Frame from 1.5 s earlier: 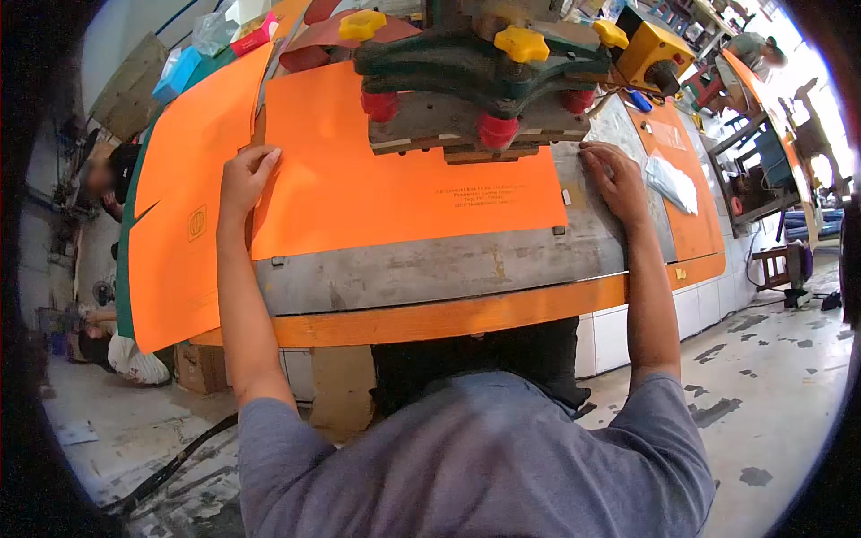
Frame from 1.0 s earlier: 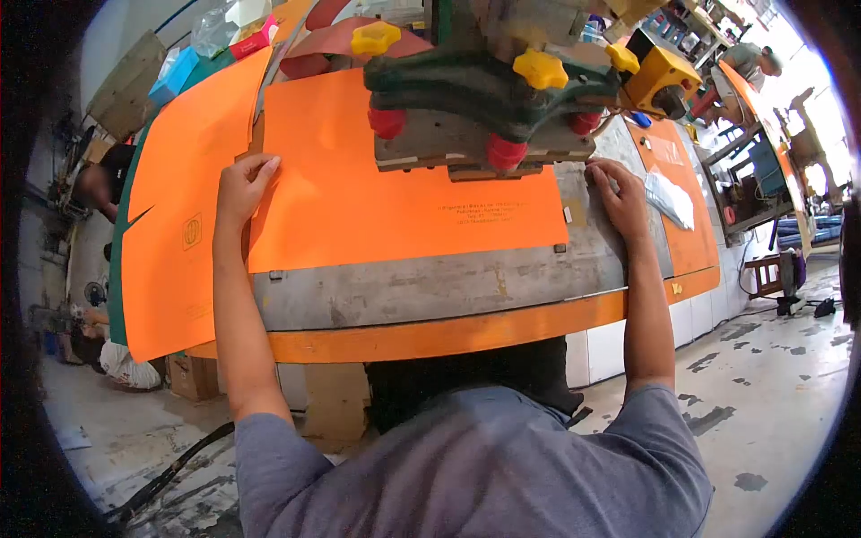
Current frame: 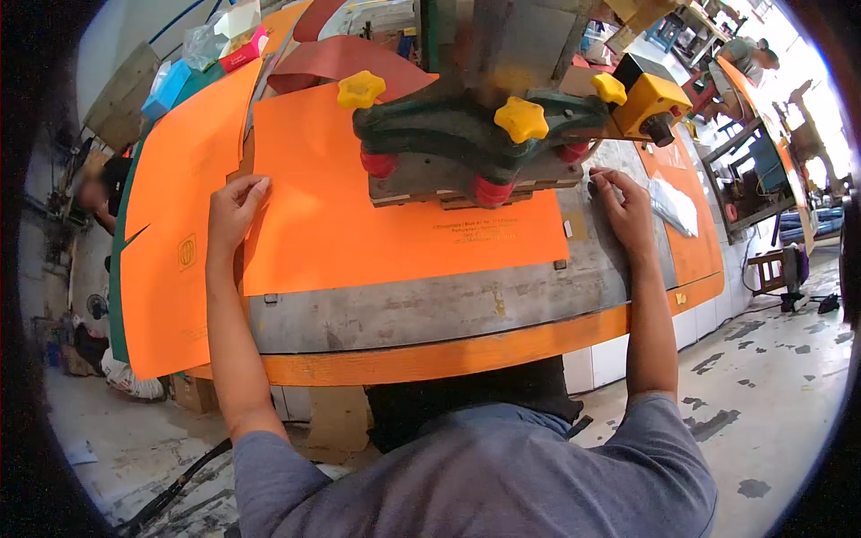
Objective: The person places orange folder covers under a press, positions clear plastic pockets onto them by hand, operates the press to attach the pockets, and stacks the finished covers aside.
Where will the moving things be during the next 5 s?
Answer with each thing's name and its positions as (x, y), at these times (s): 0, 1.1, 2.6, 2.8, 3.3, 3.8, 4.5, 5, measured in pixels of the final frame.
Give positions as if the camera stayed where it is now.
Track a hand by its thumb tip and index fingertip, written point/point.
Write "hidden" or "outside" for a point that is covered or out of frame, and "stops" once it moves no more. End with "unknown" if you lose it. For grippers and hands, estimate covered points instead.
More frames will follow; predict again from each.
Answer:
left hand: (263, 181)/(266, 181) (263, 185)/(266, 184) (248, 180)/(245, 172) (247, 180)/(242, 172) (156, 198)/(156, 192) (145, 206)/(147, 202) (123, 225)/(136, 226) (493, 317)/(486, 277)
right hand: (602, 181)/(599, 177) (619, 185)/(633, 212) (499, 351)/(531, 353) (500, 352)/(532, 353) (495, 359)/(530, 361) (494, 357)/(528, 362) (609, 255)/(622, 272) (666, 198)/(674, 199)

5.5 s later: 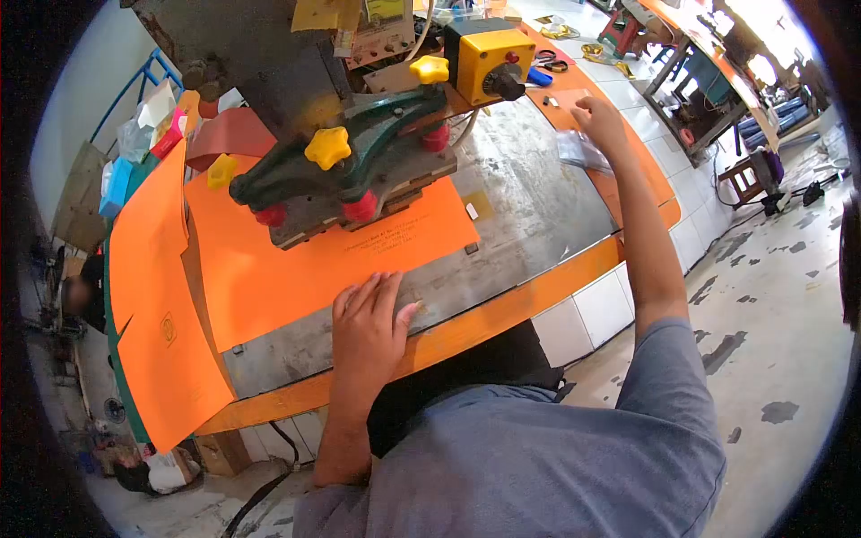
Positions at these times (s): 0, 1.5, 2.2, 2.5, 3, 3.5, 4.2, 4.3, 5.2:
clear plastic pocket: (572, 102) (458, 284) (425, 303) (409, 316) (392, 258) (387, 249) (378, 227) stops
left hand: (413, 308)/(397, 274) (460, 296)/(454, 301) (419, 304)/(417, 299) (391, 303)/(388, 297) (378, 296)/(362, 264) (373, 291)/(361, 255) (362, 270)/(348, 232) (362, 268)/(348, 232) (363, 263)/(347, 228)
right hand: (576, 106)/(581, 105) (464, 251)/(470, 243) (438, 328)/(443, 321) (431, 336)/(431, 326) (432, 257)/(426, 236) (418, 273)/(414, 235) (404, 262)/(409, 219) (404, 262)/(409, 218) (401, 256)/(409, 215)

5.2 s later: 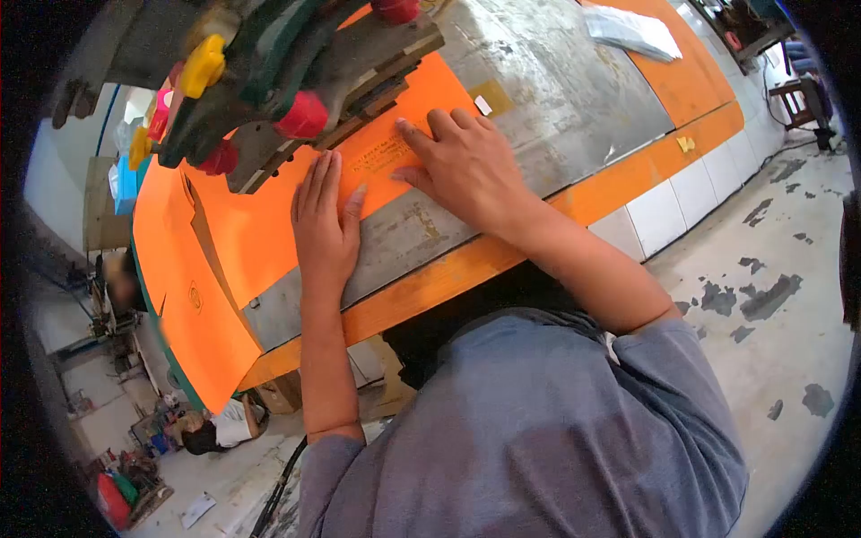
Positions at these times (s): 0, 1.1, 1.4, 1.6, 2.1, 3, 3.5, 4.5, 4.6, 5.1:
left hand: (358, 188)/(334, 152) (355, 186)/(333, 152) (357, 189)/(333, 156) (356, 191)/(331, 157) (357, 190)/(331, 158) (349, 192)/(331, 167) (352, 195)/(335, 172) (411, 287)/(399, 302) (416, 289)/(402, 303) (421, 290)/(407, 305)
right hand: (399, 172)/(401, 122) (402, 176)/(402, 128) (403, 176)/(404, 128) (400, 173)/(396, 123) (402, 175)/(399, 123) (402, 177)/(400, 122) (405, 177)/(404, 125) (457, 255)/(486, 259) stops

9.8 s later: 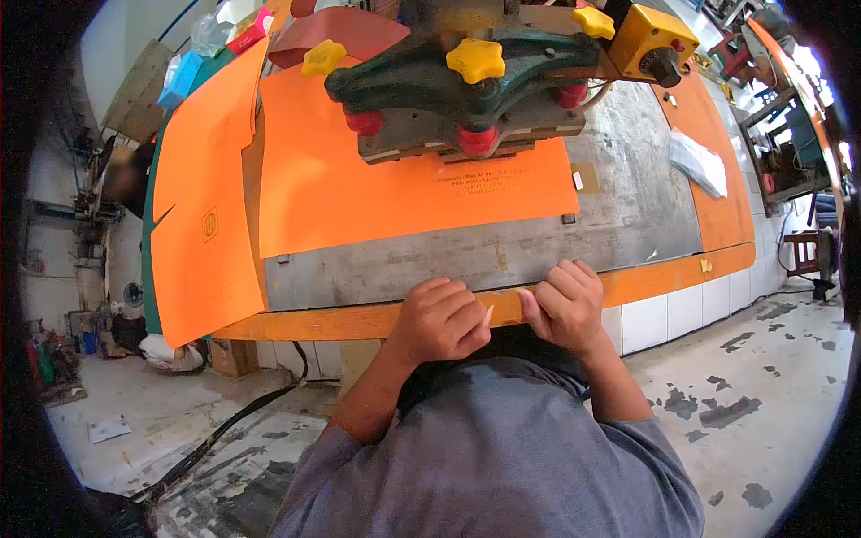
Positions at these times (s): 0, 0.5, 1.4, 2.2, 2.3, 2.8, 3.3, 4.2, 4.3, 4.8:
orange folder cover with gold print: (409, 163) (409, 163) (406, 159) (402, 164) (405, 196) (419, 232) stops
clear plastic pocket: (475, 164) (475, 164) (475, 164) (477, 169) (483, 212) (491, 247) stops
clear plastic offcut strip: hidden hidden hidden hidden hidden hidden hidden (442, 283) (450, 307) (508, 273)
left hand: (481, 311)/(465, 318) (478, 309)/(463, 318) (423, 240)/(451, 215) (404, 233)/(414, 213) (412, 286)/(422, 264) (500, 236)/(494, 211) (493, 220)/(484, 219) (435, 288)/(436, 244) (441, 282)/(437, 227) (458, 290)/(455, 246)
right hand: (518, 291)/(543, 303) (518, 290)/(542, 302) (520, 228)/(517, 212) (537, 217)/(512, 185) (535, 269)/(519, 241) (508, 306)/(511, 282) (505, 301)/(509, 271) (447, 330)/(452, 323) (454, 384)/(458, 375) (778, 278)/(769, 268)

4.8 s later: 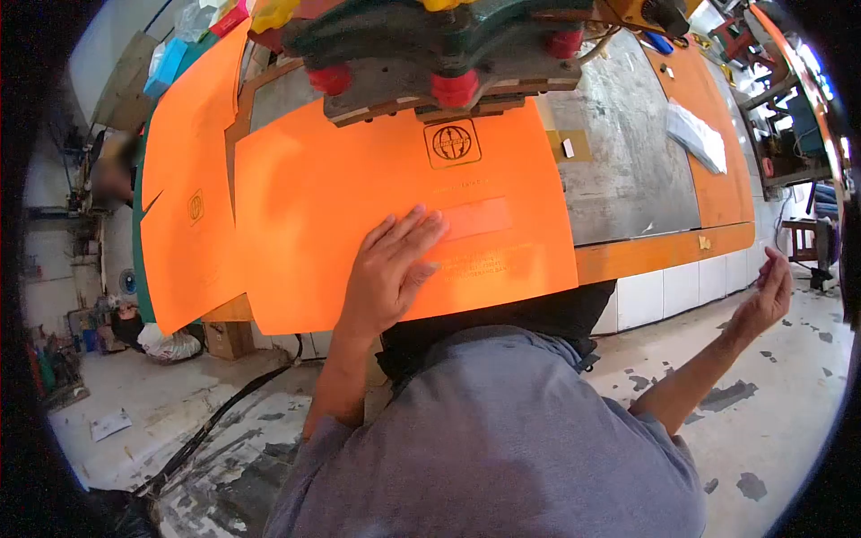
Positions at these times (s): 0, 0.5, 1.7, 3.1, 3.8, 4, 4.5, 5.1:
clear plastic offcut strip: (493, 243) (566, 198) (531, 177) (533, 190) (534, 211) (500, 261) hidden hidden
left hand: (441, 262)/(438, 216) (511, 274)/(512, 226) (437, 251)/(426, 219) (443, 262)/(440, 252) (452, 263)/(444, 240) (486, 281)/(486, 256) (464, 327)/(464, 320) (257, 241)/(227, 248)
right hand: (779, 261)/(769, 250) (588, 231)/(577, 219) (520, 231)/(510, 201) (523, 250)/(526, 226) (523, 271)/(515, 244) (497, 319)/(475, 307) (561, 270)/(551, 256) (591, 192)/(582, 195)

